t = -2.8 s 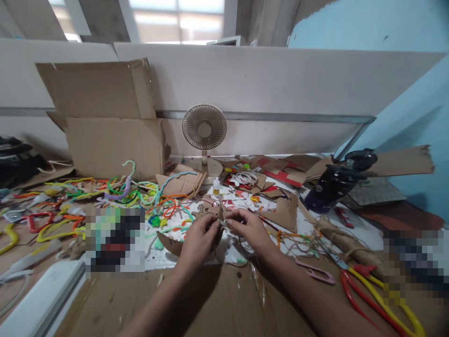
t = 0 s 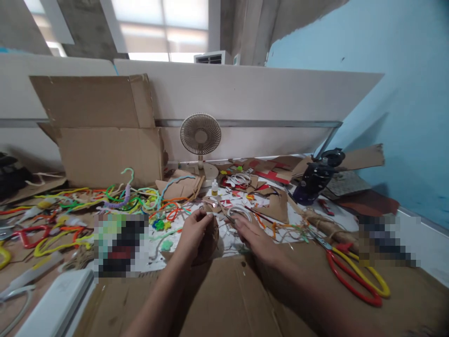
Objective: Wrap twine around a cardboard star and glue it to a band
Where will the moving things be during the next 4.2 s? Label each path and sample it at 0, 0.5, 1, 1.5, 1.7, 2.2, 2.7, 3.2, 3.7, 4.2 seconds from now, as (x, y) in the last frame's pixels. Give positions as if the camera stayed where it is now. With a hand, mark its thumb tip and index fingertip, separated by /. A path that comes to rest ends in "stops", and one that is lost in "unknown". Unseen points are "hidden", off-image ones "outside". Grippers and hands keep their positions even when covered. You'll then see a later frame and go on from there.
curved cardboard band: (207, 243) (208, 244) (209, 245) (210, 245) (210, 245) (207, 244) (204, 242) (212, 240) (221, 239) (223, 240)
pink utility knife: hidden (225, 223) (221, 222) (221, 221) (221, 221) (228, 220) (267, 233) (283, 235) stops
left hand: (215, 216)/(211, 220) (214, 216)/(211, 219) (216, 215)/(212, 218) (218, 216)/(214, 218) (218, 216)/(214, 219) (215, 215)/(211, 216) (213, 214)/(208, 219) (222, 213)/(220, 216) (229, 220)/(223, 221) (233, 221)/(227, 223)

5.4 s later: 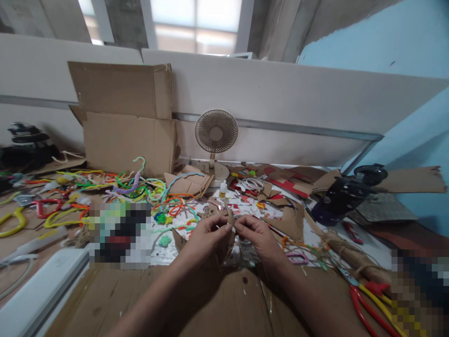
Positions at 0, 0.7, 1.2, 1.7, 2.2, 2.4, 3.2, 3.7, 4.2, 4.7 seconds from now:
curved cardboard band: (223, 247) (220, 248) (228, 223) (223, 238) (223, 245) (222, 259) (229, 254) (229, 256) (229, 258) (228, 261)
left hand: (238, 225)/(232, 229) (236, 228)/(234, 214) (219, 211)/(220, 209) (229, 232)/(231, 239) (216, 213)/(220, 212) (202, 197)/(210, 203) (241, 234)/(249, 224) (237, 233)/(247, 230) (237, 234)/(246, 231) (234, 231)/(242, 238)
right hand: (234, 224)/(237, 233) (231, 228)/(237, 236) (243, 214)/(249, 222) (237, 221)/(236, 225) (250, 211)/(248, 215) (253, 209)/(250, 213) (239, 223)/(238, 227) (237, 228)/(237, 231) stops

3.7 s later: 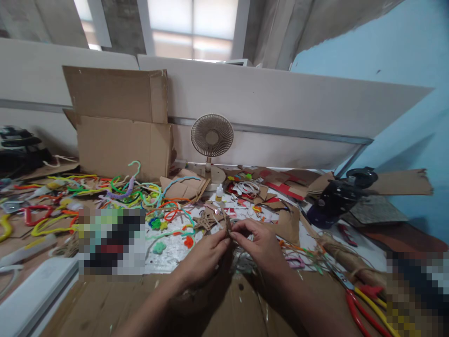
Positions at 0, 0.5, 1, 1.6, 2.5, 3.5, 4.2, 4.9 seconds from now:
curved cardboard band: (224, 262) (225, 264) (223, 268) (221, 272) (218, 279) (218, 282) (219, 295) (217, 297)
left hand: (233, 239)/(243, 235) (232, 239)/(242, 236) (230, 236)/(239, 244) (230, 236)/(237, 240) (229, 238)/(237, 235) (230, 237)/(238, 239) (226, 235)/(231, 247) (225, 237)/(224, 253)

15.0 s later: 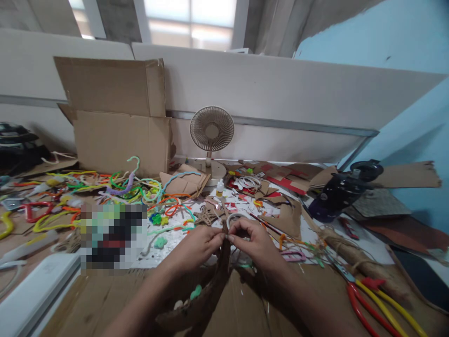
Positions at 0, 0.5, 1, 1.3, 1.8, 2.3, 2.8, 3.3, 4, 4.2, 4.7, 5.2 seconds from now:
curved cardboard band: (211, 293) (213, 294) (214, 294) (215, 294) (215, 294) (215, 294) (215, 294) (215, 294) (218, 291) (219, 291) (218, 288) (217, 286)
left hand: (223, 236)/(216, 250) (224, 236)/(216, 250) (225, 235)/(217, 250) (225, 236)/(217, 250) (226, 236)/(218, 250) (226, 237)/(219, 251) (226, 235)/(221, 251) (225, 235)/(220, 250) (227, 232)/(232, 245) (227, 233)/(231, 246) (228, 233)/(232, 246) (226, 230)/(227, 245)

